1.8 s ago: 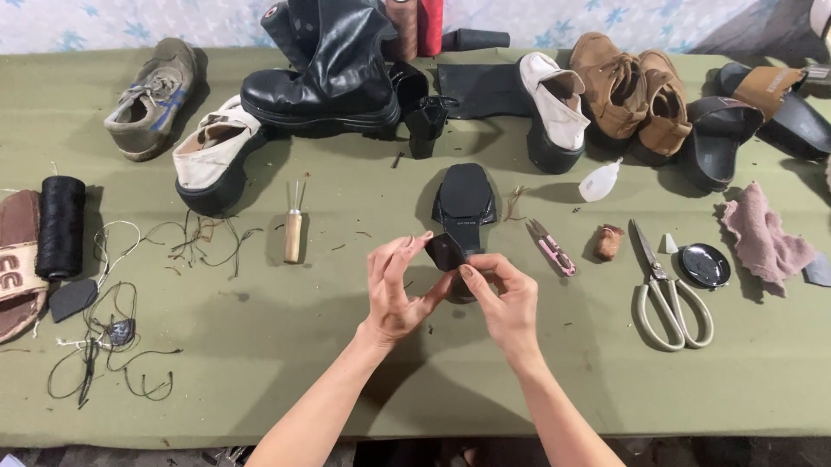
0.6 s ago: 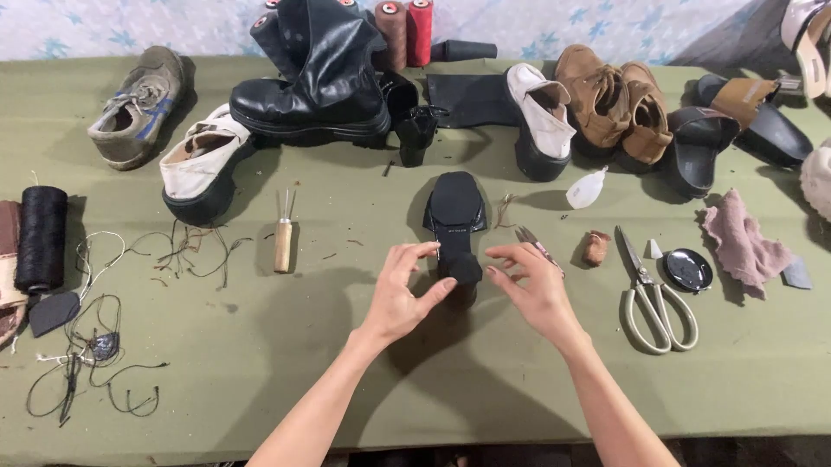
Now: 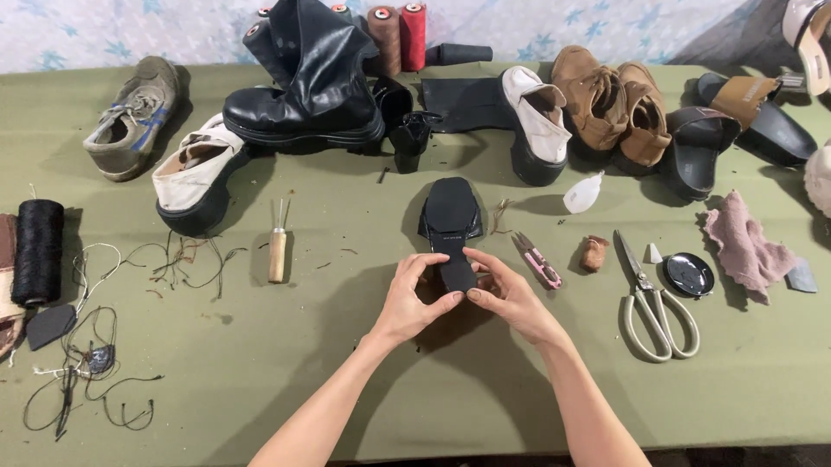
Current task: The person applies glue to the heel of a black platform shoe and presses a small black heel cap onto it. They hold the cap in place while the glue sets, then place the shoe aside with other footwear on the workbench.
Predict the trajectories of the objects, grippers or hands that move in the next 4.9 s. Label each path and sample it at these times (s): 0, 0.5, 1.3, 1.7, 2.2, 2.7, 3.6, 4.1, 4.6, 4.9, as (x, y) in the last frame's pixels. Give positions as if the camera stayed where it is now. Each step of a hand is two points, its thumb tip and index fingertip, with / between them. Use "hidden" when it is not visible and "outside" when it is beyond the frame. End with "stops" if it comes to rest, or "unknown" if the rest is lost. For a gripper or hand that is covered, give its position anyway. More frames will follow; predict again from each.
black block-heeled sandal: (451, 232) (451, 232) (451, 232) (451, 232) (451, 232) (451, 227) (452, 232) (458, 215) (472, 184) (462, 179)
small black heel cap: (457, 275) (458, 274) (458, 276) (459, 277) (457, 271) (458, 273) (459, 287) (454, 292) (465, 259) (459, 251)
left hand: (463, 301)/(449, 261) (457, 298)/(451, 263) (455, 288)/(452, 265) (456, 289)/(454, 271) (456, 280)/(453, 270) (457, 286)/(428, 253) (467, 308)/(439, 263) (463, 312)/(434, 249) (481, 276)/(464, 221) (472, 260)/(458, 220)
right hand: (466, 296)/(467, 252) (464, 295)/(466, 259) (467, 293)/(467, 263) (475, 276)/(465, 254) (466, 272)/(465, 248) (466, 274)/(466, 251) (468, 290)/(488, 259) (460, 294)/(457, 261) (476, 253)/(480, 228) (475, 252)/(475, 229)

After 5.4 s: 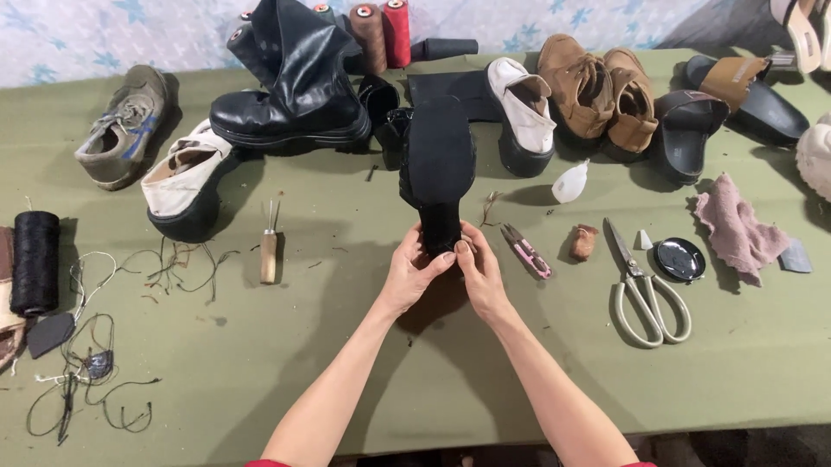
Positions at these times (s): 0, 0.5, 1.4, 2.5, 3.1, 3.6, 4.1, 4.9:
black block-heeled sandal: (438, 179) (426, 182) (429, 183) (453, 191) (452, 190) (450, 196) (472, 203) (486, 215)
small black heel cap: (443, 250) (447, 252) (434, 253) (440, 264) (437, 261) (443, 273) hidden hidden
left hand: (458, 258)/(440, 217) (441, 252)/(428, 216) (437, 268)/(425, 220) (454, 280)/(439, 228) (452, 260)/(443, 228) (461, 263)/(441, 234) (473, 274)/(437, 238) (483, 285)/(443, 246)
right hand: (462, 247)/(458, 226) (441, 266)/(449, 225) (441, 262)/(445, 228) (460, 247)/(451, 239) (459, 249)/(450, 241) (475, 249)/(444, 250) (498, 245)/(454, 239) (495, 256)/(469, 238)

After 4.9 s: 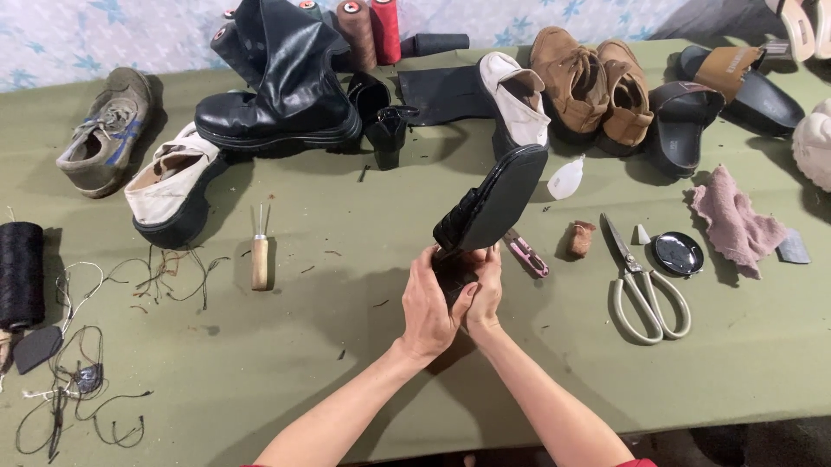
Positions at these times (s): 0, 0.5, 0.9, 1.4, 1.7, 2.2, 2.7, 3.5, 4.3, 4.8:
black block-heeled sandal: (479, 214) (480, 213) (485, 211) (482, 211) (482, 211) (481, 212) (484, 203) (486, 207) (485, 210) (468, 201)
left hand: (478, 286)/(436, 246) (476, 284)/(437, 245) (473, 281)/(436, 235) (469, 279)/(437, 238) (469, 280)/(436, 240) (470, 282)/(435, 242) (473, 280)/(435, 238) (473, 282)/(437, 245) (471, 284)/(436, 247) (463, 270)/(433, 242)
right hand: (490, 255)/(463, 237) (494, 258)/(462, 247) (485, 232)/(454, 233) (483, 252)/(454, 251) (482, 253)/(454, 253) (481, 253)/(455, 256) (482, 243)/(453, 238) (496, 256)/(464, 255) (490, 256)/(461, 262) (478, 236)/(447, 244)

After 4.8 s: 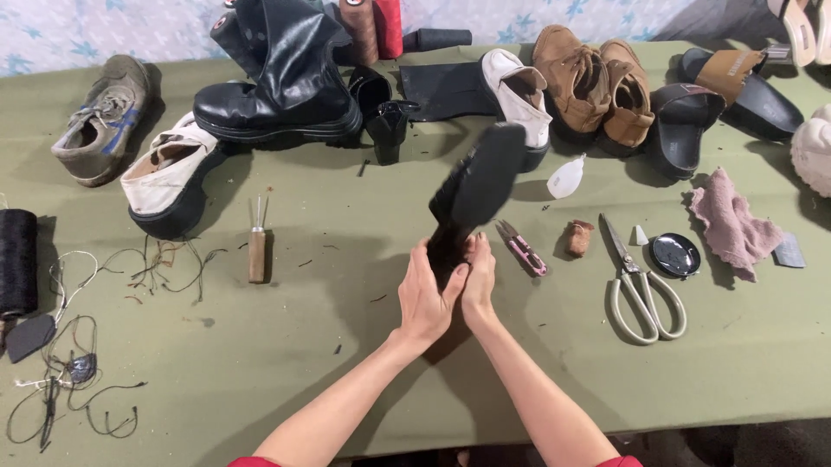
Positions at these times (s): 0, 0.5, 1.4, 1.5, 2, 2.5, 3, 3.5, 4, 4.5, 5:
black block-heeled sandal: (470, 197) (445, 187) (456, 194) (456, 194) (455, 188) (468, 207) (480, 214) (463, 208) (438, 249) (411, 217) (431, 227)
small black heel cap: hidden (436, 266) (449, 257) (447, 257) (442, 266) (418, 270) (421, 279) (392, 262) (364, 245) (335, 228) (352, 230)
left hand: (464, 266)/(434, 238) (422, 229)/(420, 221) (434, 258)/(440, 228) (434, 258)/(441, 229) (437, 269)/(438, 226) (411, 268)/(453, 239) (415, 278)/(466, 254) (454, 270)/(439, 247) (439, 266)/(425, 252) (388, 231)/(386, 230) (406, 238)/(407, 237)
right hand: (478, 232)/(447, 240) (454, 246)/(444, 229) (463, 241)/(456, 228) (463, 241)/(456, 227) (459, 239)/(454, 227) (468, 247)/(448, 226) (470, 261)/(446, 234) (441, 259)/(465, 236) (435, 267)/(459, 227) (528, 230)/(489, 211) (507, 227)/(496, 240)

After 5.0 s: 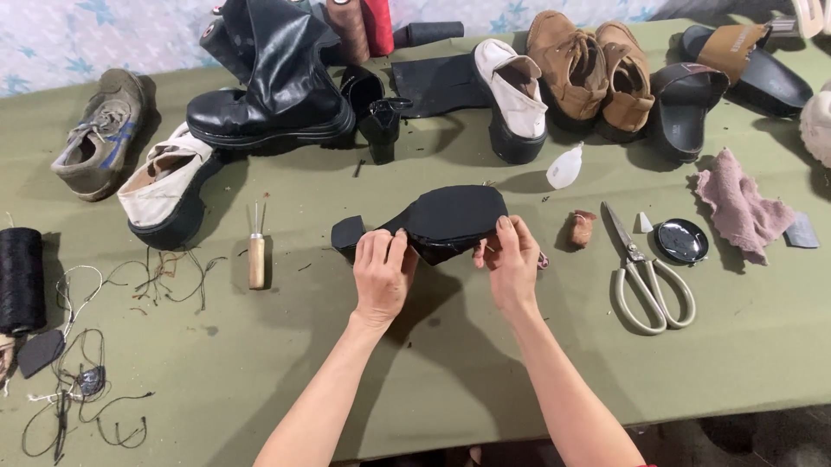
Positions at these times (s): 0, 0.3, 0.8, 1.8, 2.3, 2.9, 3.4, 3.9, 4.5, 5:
black block-heeled sandal: (426, 224) (420, 228) (422, 238) (419, 240) (416, 242) (406, 237) (407, 108) (430, 1) (442, 33) (440, 58)
small black heel cap: (347, 232) (339, 243) (346, 233) (342, 242) (339, 245) (331, 248) hidden hidden hidden hidden
left hand: (401, 237)/(402, 236) (400, 241)/(409, 221) (409, 246)/(430, 224) (410, 249)/(437, 222) (412, 250)/(442, 224) (395, 244)/(400, 214) (405, 120)/(391, 83) outside (424, 32)/(383, 32) (464, 10)/outside
right hand: (503, 221)/(492, 235) (497, 226)/(486, 238) (497, 222)/(483, 228) (493, 219)/(476, 224) (488, 219)/(476, 239) (479, 223)/(459, 231) (438, 250)/(431, 251) stops

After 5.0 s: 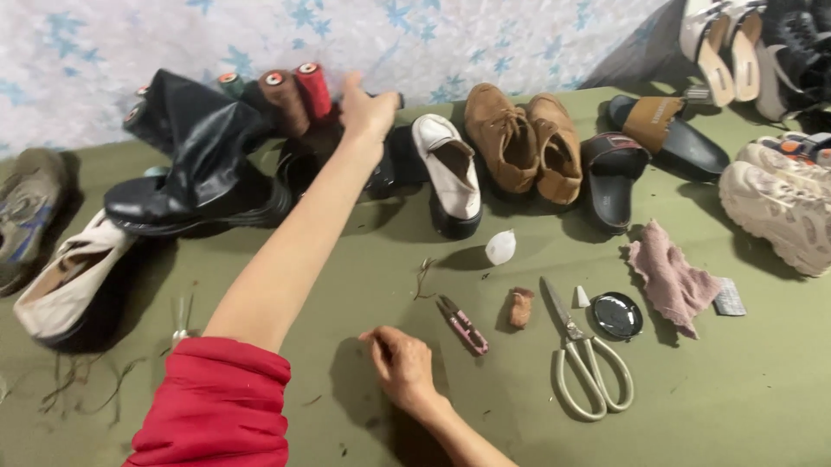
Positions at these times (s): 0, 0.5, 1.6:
left hand: (391, 104)/(358, 76) (342, 264)/(346, 240) (205, 190)/(167, 172)

